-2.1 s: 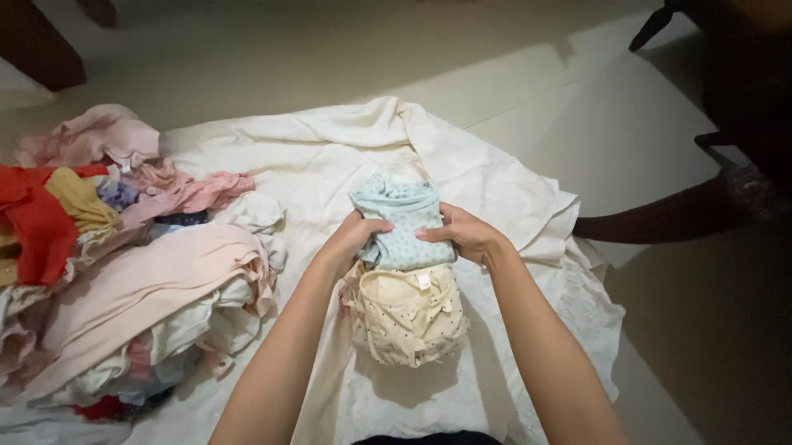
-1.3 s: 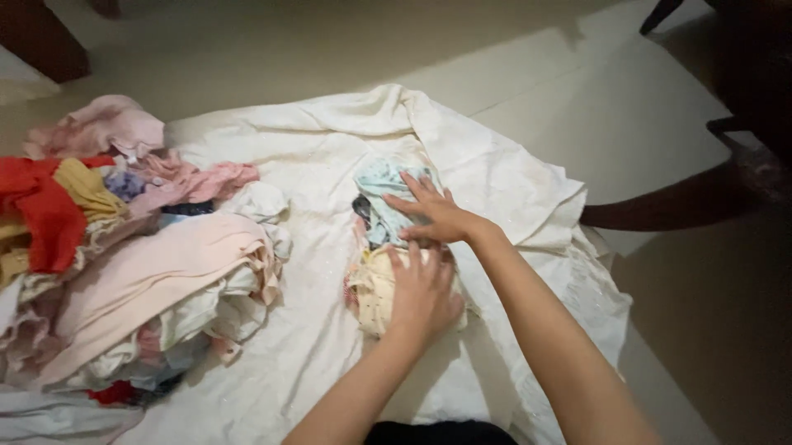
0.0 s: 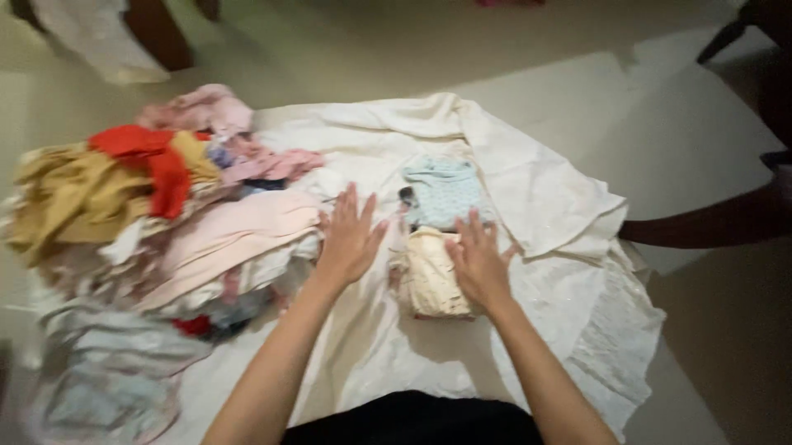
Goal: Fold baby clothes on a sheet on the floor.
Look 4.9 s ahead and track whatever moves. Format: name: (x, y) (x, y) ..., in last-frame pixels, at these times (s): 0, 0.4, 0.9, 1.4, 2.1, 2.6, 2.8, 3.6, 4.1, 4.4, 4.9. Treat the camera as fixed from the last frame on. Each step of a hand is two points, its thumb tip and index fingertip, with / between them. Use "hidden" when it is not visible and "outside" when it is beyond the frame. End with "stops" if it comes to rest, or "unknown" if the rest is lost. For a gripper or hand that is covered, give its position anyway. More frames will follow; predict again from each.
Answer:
peach and yellow floral baby top: (146, 237) (146, 237) (146, 237) (150, 255) (105, 214) (43, 129) (112, 188) (291, 293) (278, 315) (334, 280) (349, 315)
left hand: (383, 225)/(369, 193) (145, 252)/(129, 229) (136, 291)/(115, 254) (61, 251)/(78, 251) (45, 246)/outside outside outside (205, 349)/(201, 315) (292, 390)/(296, 363) (243, 365)/(231, 336) (295, 417)/(284, 380)
right hand: (449, 246)/(459, 221) (412, 217)/(436, 184) (209, 291)/(194, 256) (171, 263)/(174, 243) (34, 167)/(14, 153) outside (113, 140)/(70, 148) (286, 274)/(264, 262) (307, 301)/(327, 284) (344, 283)/(358, 270) (359, 310)/(360, 297)

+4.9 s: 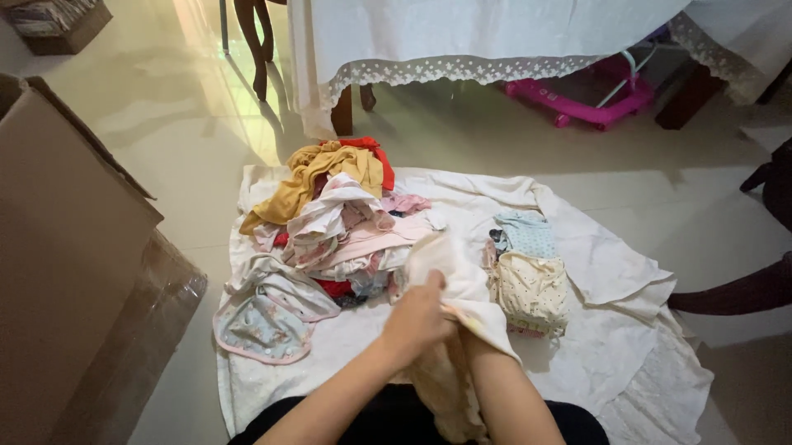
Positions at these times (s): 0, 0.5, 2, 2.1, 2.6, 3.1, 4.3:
peach and yellow floral baby top: (450, 309) (432, 320) (399, 260) (402, 259) (397, 269) (370, 245) (387, 266)
left hand: (447, 315)/(445, 292) (436, 291)/(438, 286) (365, 205)/(367, 208) (358, 198)/(364, 201) (397, 223)/(396, 213) (372, 177)/(364, 171) (379, 187)/(368, 184)
right hand: (455, 311)/(454, 306) (409, 282)/(401, 276) (415, 281)/(425, 233) (414, 292)/(415, 251) (434, 238)/(441, 235) (403, 244)/(396, 234) (455, 230)/(455, 233)

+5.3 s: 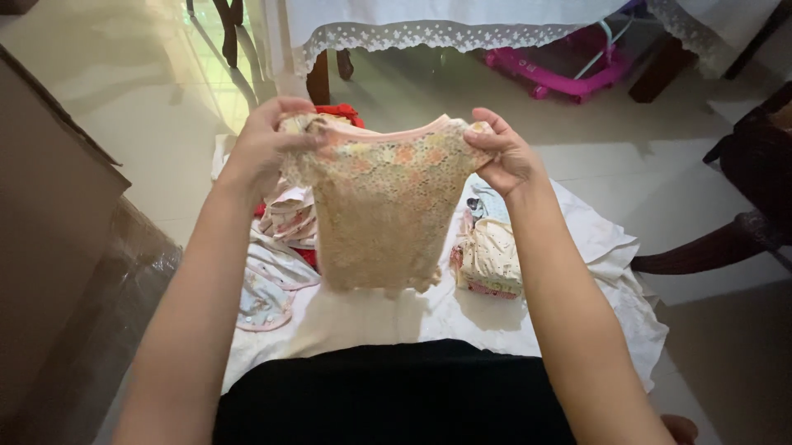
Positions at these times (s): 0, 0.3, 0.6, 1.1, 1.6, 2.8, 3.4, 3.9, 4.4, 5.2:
peach and yellow floral baby top: (384, 201) (388, 205) (381, 202) (382, 196) (392, 143) (419, 162) (430, 182) (449, 165) (331, 298) (324, 296)
left hand: (323, 137)/(310, 105) (339, 136)/(339, 119) (336, 131)/(332, 103) (315, 118)/(312, 114) (313, 49)/(310, 35) (351, 76)/(348, 68) (398, 118)/(371, 107) (410, 130)/(404, 131) (221, 337)/(219, 339) (209, 308)/(199, 303)
right hand: (471, 134)/(474, 112) (461, 141)/(456, 127) (449, 166)/(460, 160) (454, 133)/(464, 124) (513, 79)/(511, 72) (538, 92)/(534, 84) (542, 98)/(537, 88) unknown

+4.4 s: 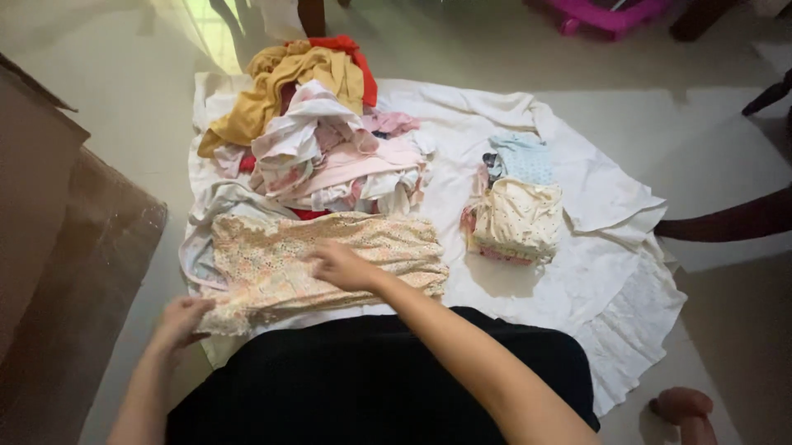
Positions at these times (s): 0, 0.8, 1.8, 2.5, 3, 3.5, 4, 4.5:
peach and yellow floral baby top: (328, 262) (321, 260) (356, 223) (353, 271) (352, 275) (342, 267) (349, 284) (339, 281)
left hand: (212, 302)/(211, 303) (196, 273)/(185, 266) (211, 243)/(223, 231) (253, 296)/(248, 290) (273, 229)/(257, 207) (228, 247)/(235, 242) (283, 264)/(282, 247) (446, 321)/(428, 266)
right hand: (316, 273)/(304, 257) (442, 275)/(434, 266) (499, 279)/(476, 263) (445, 288)/(450, 290) (433, 230)/(425, 215) (445, 236)/(445, 233) (460, 274)/(464, 276) (433, 273)/(432, 274)

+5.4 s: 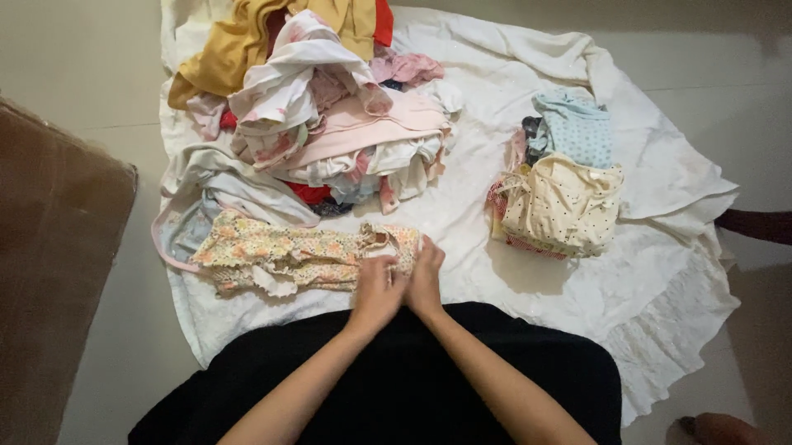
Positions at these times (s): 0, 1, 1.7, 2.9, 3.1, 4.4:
peach and yellow floral baby top: (319, 257) (352, 258) (361, 252) (372, 243) (367, 243) (549, 189)
left hand: (398, 276)/(386, 261) (397, 254)/(403, 255) (417, 258)/(385, 229) (384, 271)/(375, 235) (376, 273)/(368, 237) (525, 193)/(528, 175)
right hand: (401, 265)/(414, 236) (398, 277)/(397, 255) (396, 261)/(395, 247) (376, 273)/(374, 238) (369, 273)/(372, 237) (581, 195)/(578, 182)

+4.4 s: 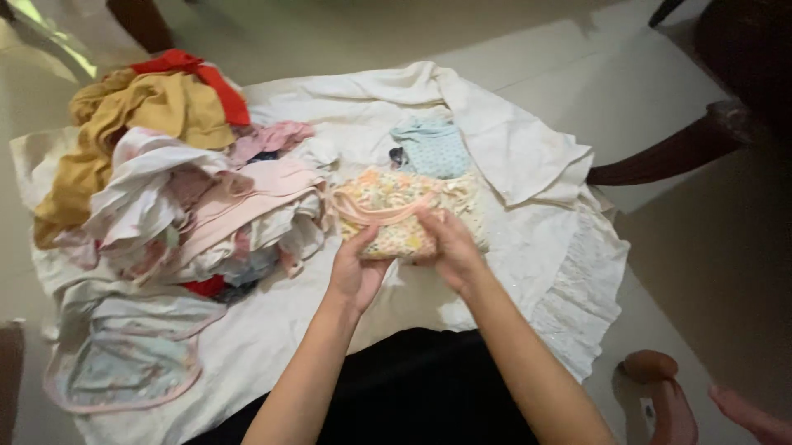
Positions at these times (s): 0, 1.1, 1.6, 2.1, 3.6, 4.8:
peach and yellow floral baby top: (390, 218) (445, 206) (437, 202) (429, 207) stops
white baby garment with pink flowers: (142, 192) (142, 192) (142, 192) (142, 192) (261, 214) (257, 272)
left hand: (372, 227)/(378, 208) (437, 208)/(429, 188) (439, 211)/(433, 190) (406, 210)/(390, 177) (168, 221)/(163, 223) (164, 257)/(138, 250)
right hand: (420, 214)/(423, 200) (459, 212)/(455, 191) (447, 207)/(446, 187) (451, 205)/(458, 188) (267, 212)/(250, 194) (241, 246)/(233, 234)

